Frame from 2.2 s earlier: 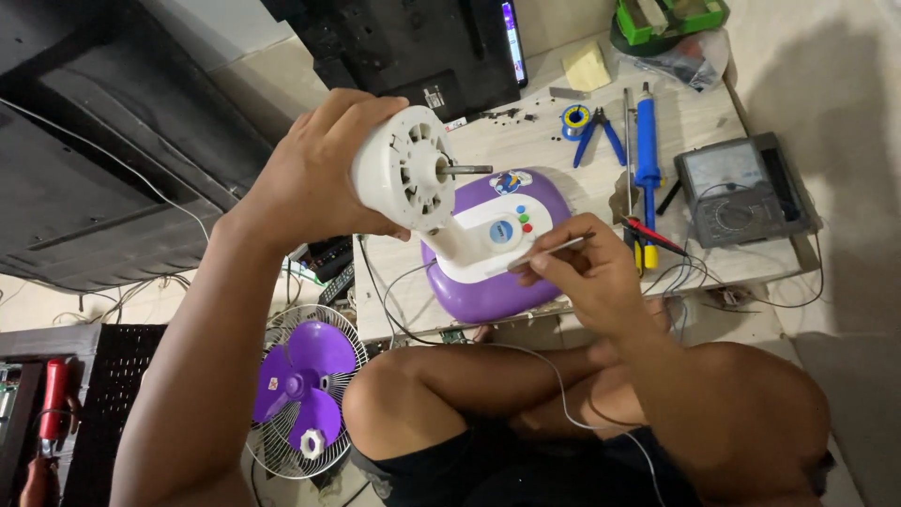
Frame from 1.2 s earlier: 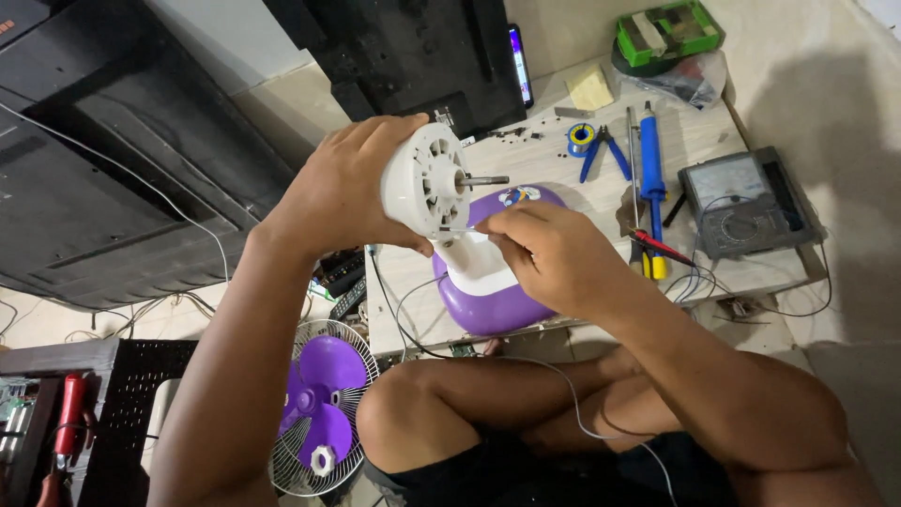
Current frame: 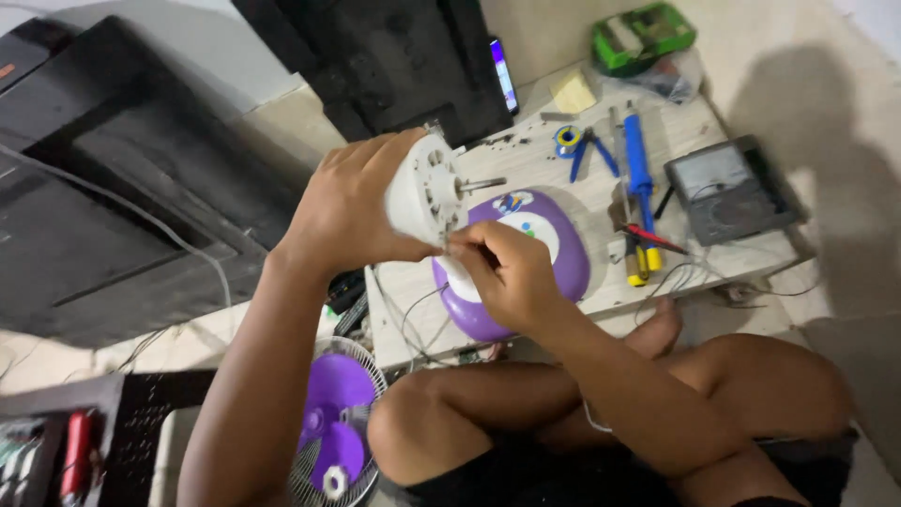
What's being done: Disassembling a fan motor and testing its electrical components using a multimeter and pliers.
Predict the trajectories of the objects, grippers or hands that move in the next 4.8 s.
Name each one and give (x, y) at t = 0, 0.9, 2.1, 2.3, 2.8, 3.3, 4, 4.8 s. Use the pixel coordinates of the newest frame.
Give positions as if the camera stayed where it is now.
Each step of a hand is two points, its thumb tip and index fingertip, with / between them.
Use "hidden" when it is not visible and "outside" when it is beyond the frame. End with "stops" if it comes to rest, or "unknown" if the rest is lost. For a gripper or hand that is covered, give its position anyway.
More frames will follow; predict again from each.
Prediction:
purple and white fan body: (472, 261) (487, 260) (497, 247) (500, 252) (508, 223) (526, 219) (505, 242) (500, 233)
white plastic motor cover: (403, 190) (386, 196) (397, 183) (404, 183) (432, 153) (429, 160) (420, 166) (420, 159)
thin metal prying blade: (448, 244) (471, 243) (440, 259) (438, 258) (466, 231) (476, 217) (488, 211) (487, 221)
left hand: (431, 242)/(419, 133) (426, 239)/(407, 138) (420, 240)/(407, 130) (437, 239)/(408, 129) (479, 218)/(407, 117) (455, 215)/(405, 111) (440, 230)/(408, 111) (457, 222)/(409, 113)
right hand: (458, 253)/(457, 244) (492, 253)/(483, 242) (452, 278)/(449, 266) (437, 273)/(436, 265) (466, 238)/(467, 231) (474, 228)/(479, 222) (506, 220)/(517, 228) (495, 234)/(492, 223)

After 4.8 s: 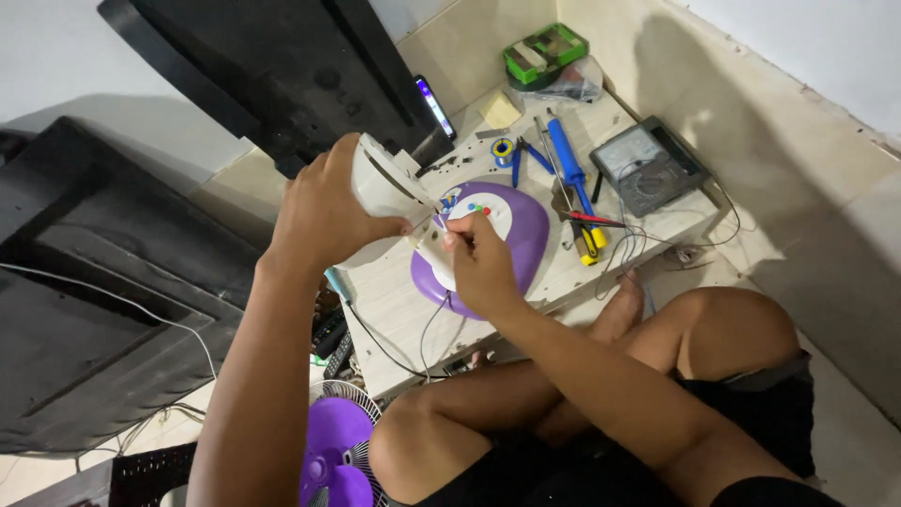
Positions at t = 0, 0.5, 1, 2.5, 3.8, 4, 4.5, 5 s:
purple and white fan body: (458, 237) (442, 253) (451, 252) (433, 270) (440, 270) stops
white plastic motor cover: (377, 183) (379, 186) hidden (356, 154) (392, 166) (394, 169) stops
thin metal prying blade: (443, 225) (463, 215) (538, 206) (542, 214) (430, 209) (430, 213) (423, 225) (428, 221)
left hand: (415, 225)/(360, 142) (396, 240)/(360, 141) unknown
right hand: (451, 235)/(448, 227) (476, 217)/(473, 207) (548, 231)/(550, 220) (549, 240)/(545, 232) (450, 209)/(439, 204) (451, 207)/(441, 204) (437, 211)/(431, 214) (444, 224)/(436, 224)

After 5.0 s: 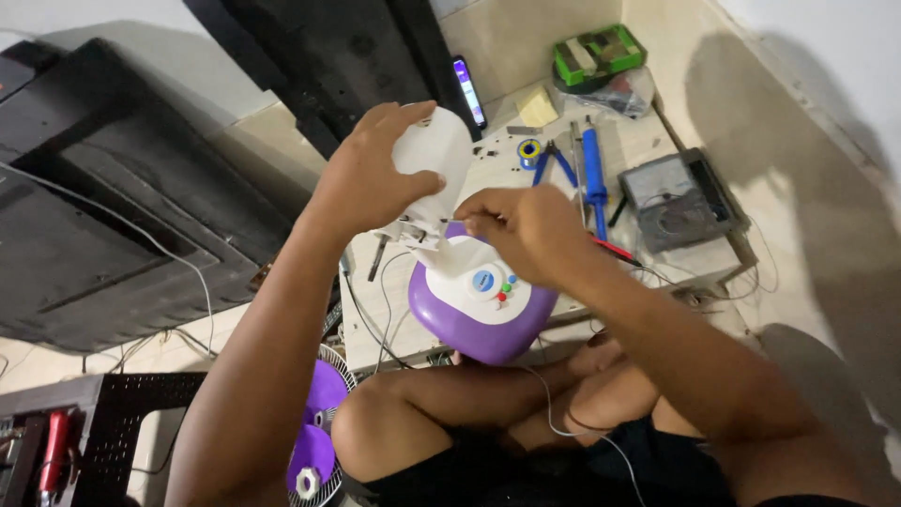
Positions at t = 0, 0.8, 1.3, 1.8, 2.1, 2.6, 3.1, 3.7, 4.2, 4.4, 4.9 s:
purple and white fan body: (462, 270) (457, 274) (454, 278) (452, 276) (451, 277) (450, 276) (459, 275) (452, 275) (460, 272) (457, 273) (449, 253)
white plastic motor cover: (431, 158) (429, 152) (429, 141) (414, 132) (411, 132) (406, 139) (410, 145) (405, 140) (396, 134) (387, 129) (329, 94)
thin metal prying blade: (453, 220) (469, 233) (428, 251) (431, 224) (433, 221) (436, 217) (437, 247) (435, 251) (441, 242) (452, 242) (474, 248)
left hand: (441, 179)/(430, 108) (436, 177)/(417, 104) (438, 174)/(415, 102) (435, 165)/(413, 105) (445, 160)/(413, 107) (436, 189)/(392, 111) (436, 191)/(393, 110) (440, 186)/(389, 111) (434, 173)/(375, 99) (430, 167)/(366, 82) (349, 92)/(266, 67)
right hand: (470, 227)/(461, 225) (490, 253)/(479, 250) (464, 259)/(463, 249) (455, 241)/(458, 238) (462, 223)/(473, 230) (466, 216)/(457, 211) (482, 259)/(477, 247) (463, 278)/(448, 254) (468, 236)/(468, 248) (478, 237)/(471, 238) (477, 268)/(484, 258)

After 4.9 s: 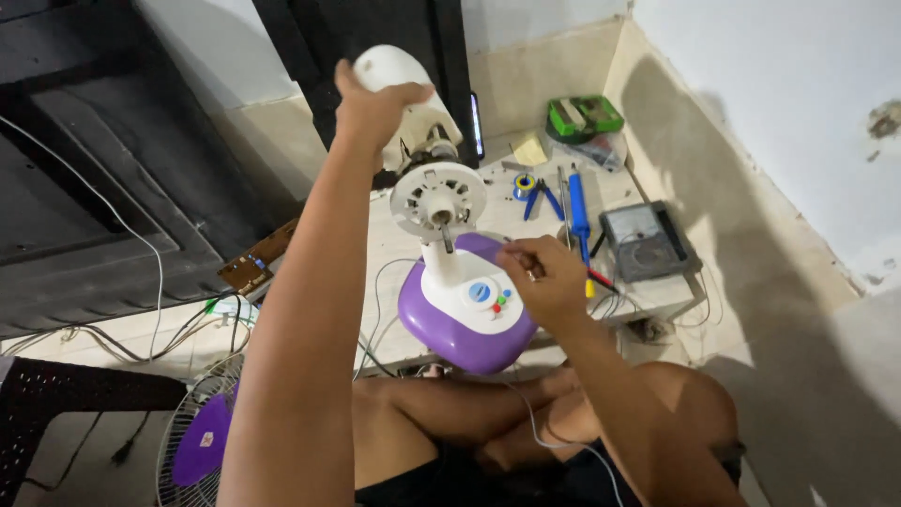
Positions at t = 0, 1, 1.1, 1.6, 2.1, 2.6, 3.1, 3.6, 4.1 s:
white plastic motor cover: (403, 96) outside outside outside (197, 485) (201, 481) (215, 475) stops
thin metal prying blade: (504, 242) hidden hidden hidden (470, 347) (486, 349) (483, 351) (493, 336) (500, 338)
left hand: (417, 98)/(340, 66) outside outside (217, 488)/outside (226, 478)/outside (220, 456)/(157, 506) (377, 363)/(375, 354) (399, 213)/(399, 199) (395, 207)/(397, 204)

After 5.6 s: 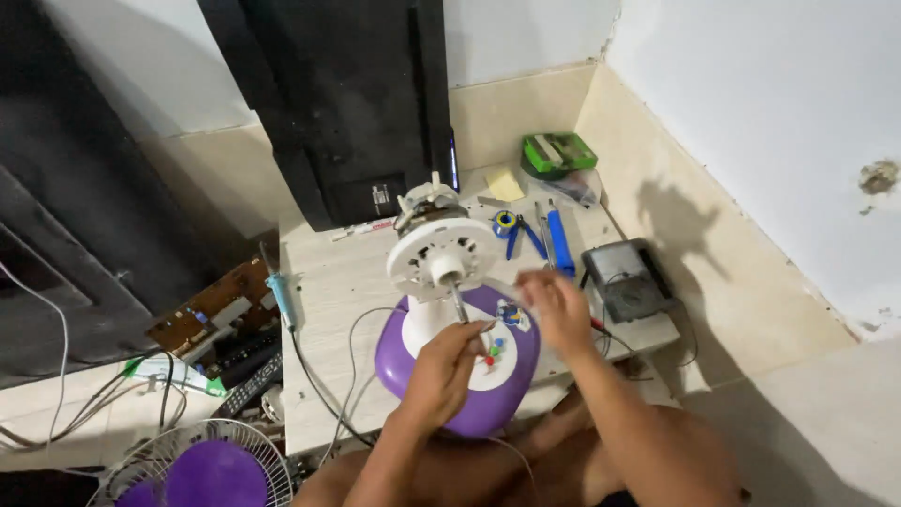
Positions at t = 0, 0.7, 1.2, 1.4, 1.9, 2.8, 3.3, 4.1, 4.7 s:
thin metal prying blade: (486, 328) (420, 304) (379, 288) (395, 286) (391, 304) (386, 324) (387, 319) (386, 320) (388, 332)
blue-handled pliers: (524, 235) (538, 195) (608, 316) (613, 373) (613, 357) (516, 287) (503, 267) (503, 285) (507, 317)
left hand: (470, 348)/(489, 326) (382, 307)/(378, 305) (443, 309)/(397, 289) (450, 311)/(407, 298) (450, 306)/(407, 298) (451, 314)/(402, 314) (446, 312)/(404, 297) (453, 313)/(407, 315) (439, 319)/(402, 312)
right hand: (533, 286)/(520, 279) (532, 231)/(537, 236) (575, 326)/(612, 310) (590, 374)/(609, 349) (609, 381)/(608, 325) (518, 301)/(510, 257) (512, 288)/(504, 249) (505, 299)/(515, 281) (501, 323)/(498, 289)

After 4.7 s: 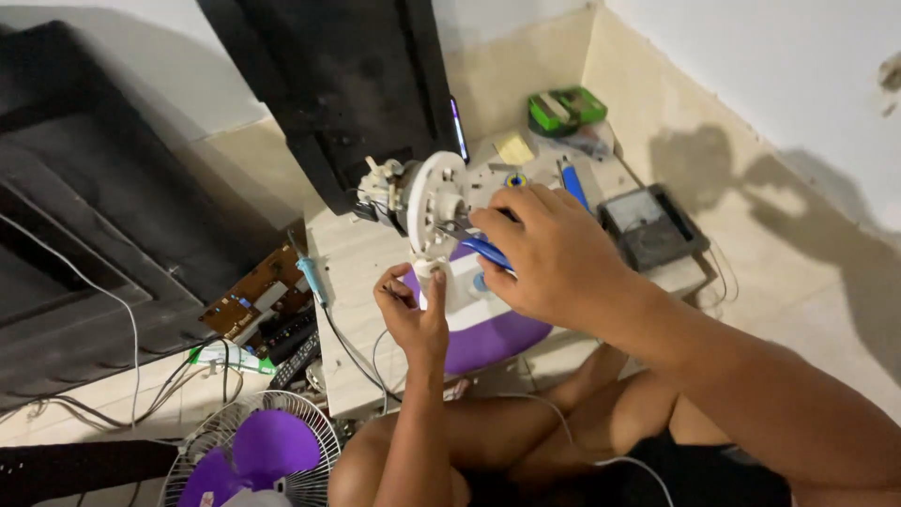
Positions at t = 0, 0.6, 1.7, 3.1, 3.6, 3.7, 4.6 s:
purple and white fan body: (443, 275) (450, 285) (459, 276) (459, 274) (455, 253) stops
thin metal prying blade: (394, 293) (397, 292) (397, 290) (399, 285) (343, 340) (332, 350) (232, 448)
blue-handled pliers: (479, 242) (481, 243) (482, 189) (500, 228) (564, 303) (561, 309) (629, 312)
left hand: (441, 275)/(406, 273) (443, 274)/(414, 280) (439, 276)/(411, 267) (443, 271)/(413, 263) (502, 310)/(476, 286) (521, 319)/(501, 280) (254, 454)/(246, 446)
right hand: (482, 255)/(472, 220) (489, 255)/(482, 227) (499, 216)/(483, 179) (505, 248)/(503, 212) (555, 324)/(553, 294) (553, 328)/(548, 302) (643, 322)/(630, 293)

